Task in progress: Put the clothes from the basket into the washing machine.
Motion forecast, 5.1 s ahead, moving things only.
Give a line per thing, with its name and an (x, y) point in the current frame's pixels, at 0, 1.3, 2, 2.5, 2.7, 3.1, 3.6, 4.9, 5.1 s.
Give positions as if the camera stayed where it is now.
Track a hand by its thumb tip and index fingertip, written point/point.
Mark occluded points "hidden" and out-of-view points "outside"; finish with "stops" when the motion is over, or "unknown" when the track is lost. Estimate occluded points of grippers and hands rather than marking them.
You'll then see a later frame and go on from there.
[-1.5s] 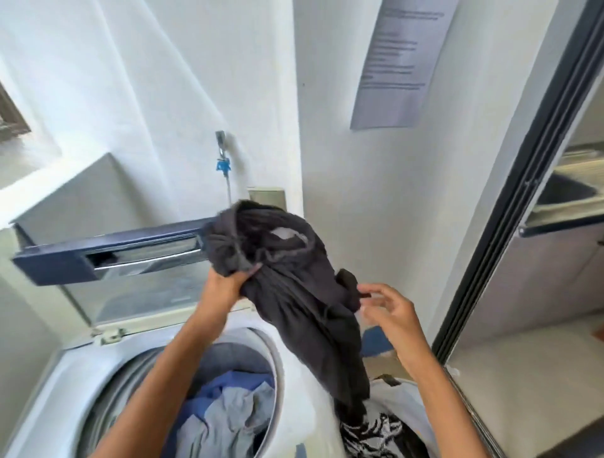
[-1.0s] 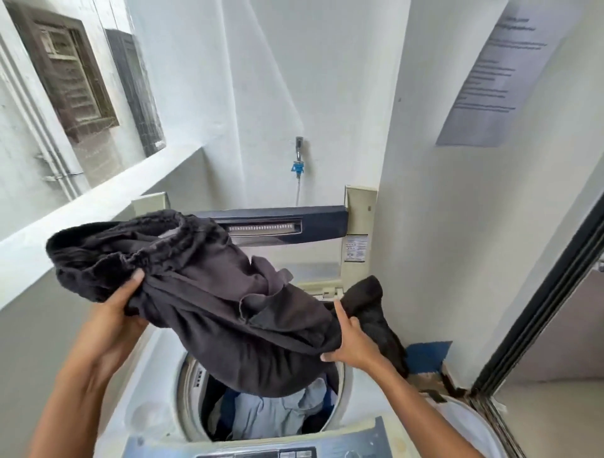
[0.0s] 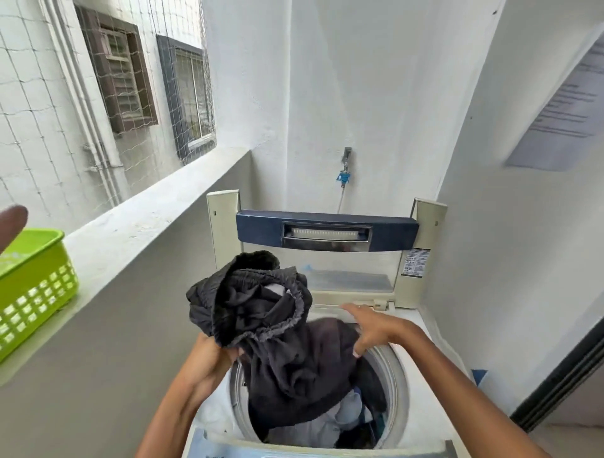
dark grey trousers: (278, 345) (329, 319) (328, 390) stops
black and white leaf-print garment: outside outside outside outside outside outside outside (478, 304) (406, 302)
left hand: (243, 321)/(252, 301) (224, 217)/(227, 216) (270, 352)/(273, 352) (392, 349)/(403, 350) (489, 356)/(499, 361) (505, 449)/(502, 457) outside (459, 273)/(483, 277) (376, 257)/(402, 262)
right hand: (349, 350)/(335, 309) (465, 196)/(463, 209) (379, 367)/(380, 357) (474, 352)/(465, 346) (558, 406)/(550, 400) outside outside (511, 379)/(516, 369) (460, 343)/(494, 326)

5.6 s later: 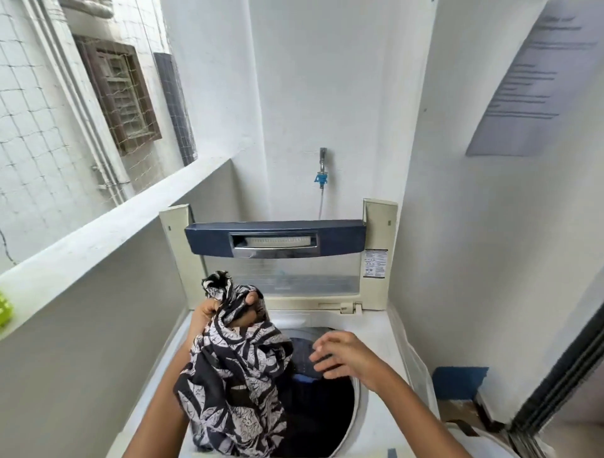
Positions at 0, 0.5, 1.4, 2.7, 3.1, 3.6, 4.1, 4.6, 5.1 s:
black and white leaf-print garment: (234, 373) (230, 376) (322, 358) (282, 359) (288, 423) stops
left hand: (242, 305)/(270, 300) (205, 288)/(229, 282) (320, 340)/(304, 304) (230, 329)/(238, 292) (276, 385)/(277, 377) (478, 387)/(488, 392) outside outside outside
right hand: (317, 351)/(314, 351) (291, 405)/(271, 393) (333, 239)/(325, 245) (325, 293)/(324, 289) (335, 372)/(331, 372) (538, 447)/(528, 442) outside outside outside

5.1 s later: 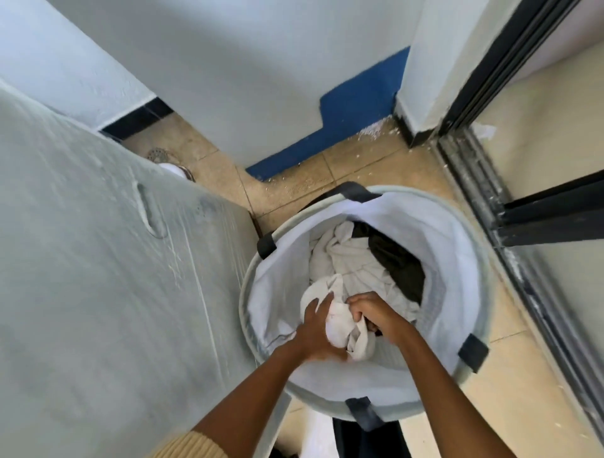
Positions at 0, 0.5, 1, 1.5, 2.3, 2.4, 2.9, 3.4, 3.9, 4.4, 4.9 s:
off-white cloth: (338, 319) (315, 257) hidden hidden hidden hidden hidden outside outside outside outside
left hand: (350, 356)/(328, 293) (287, 273)/(278, 174) unknown
right hand: (356, 320)/(351, 316) (418, 292)/(403, 243) unknown

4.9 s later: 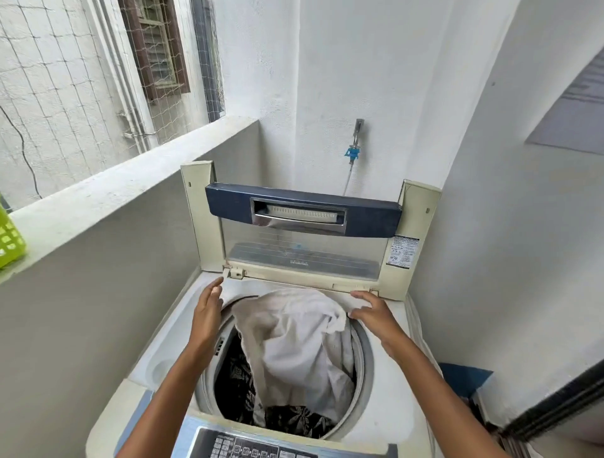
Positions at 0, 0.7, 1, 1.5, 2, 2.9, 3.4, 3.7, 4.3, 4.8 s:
white towel: hidden outside outside outside outside (498, 412) (350, 319) (295, 333) (318, 355) (307, 343)
left hand: (219, 288)/(226, 278) (472, 366)/(481, 375) (503, 449)/outside outside outside (501, 383)/(509, 376) unknown
right hand: (351, 313)/(347, 296) (529, 420)/(520, 413) outside outside outside (548, 448)/(544, 435) (437, 354)/(438, 335) (376, 327)/(371, 320) (342, 297)/(337, 288) (331, 289)/(338, 289)

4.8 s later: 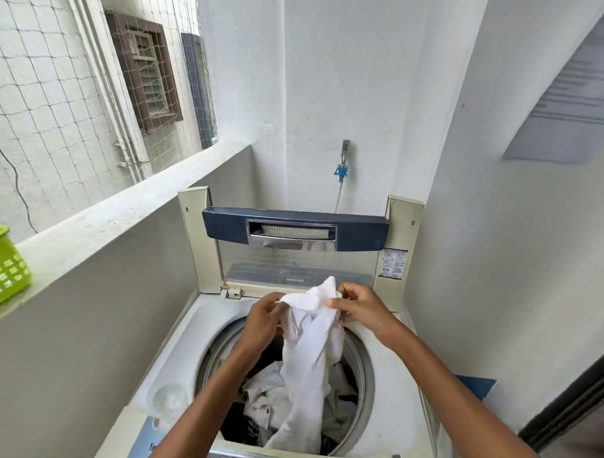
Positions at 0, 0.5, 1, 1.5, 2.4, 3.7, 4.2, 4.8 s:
white towel: (307, 359) (303, 346) (292, 333) (301, 405) stops
olive green shirt: outside outside outside outside outside (488, 436) (407, 329) (295, 342)
left hand: (285, 302)/(293, 305) (165, 286)/(180, 283) (220, 291)/(224, 266) (287, 346)/(294, 346) outside (488, 420)/(485, 418) (401, 298)/(408, 306) (227, 327)/(236, 333)
right hand: (326, 302)/(333, 302) (420, 285)/(412, 280) (372, 291)/(367, 281) (368, 371)/(355, 367) outside (503, 430)/(498, 412) (437, 330)/(447, 300) (363, 292)/(361, 279)

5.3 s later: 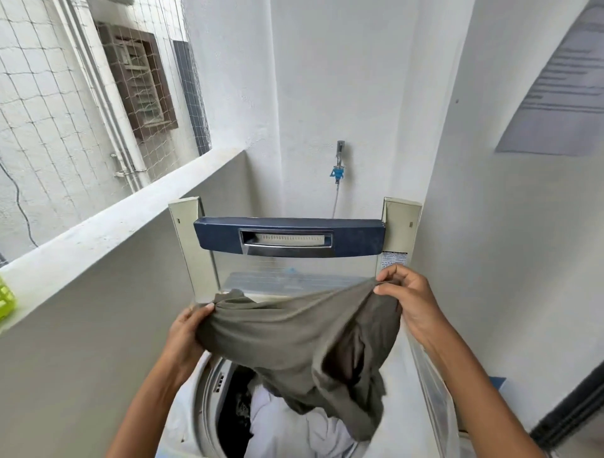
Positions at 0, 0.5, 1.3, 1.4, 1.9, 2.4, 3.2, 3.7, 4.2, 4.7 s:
olive green shirt: (311, 349) (288, 348) (319, 394) stops
long white cloth: outside outside outside outside outside outside outside (497, 404) (385, 287) (299, 351)
left hand: (215, 306)/(215, 306) (185, 307)/(180, 317) (292, 384)/(297, 387) (328, 371)/(333, 374) (520, 456)/outside outside outside (498, 384)/(491, 375) (345, 267)/(367, 258) (251, 332)/(232, 343)
right hand: (373, 293)/(377, 282) (387, 273)/(384, 283) (393, 369)/(384, 366) (428, 368)/(416, 364) outside outside outside (542, 399)/(555, 374) (441, 360)/(478, 337) (398, 352)/(413, 347)

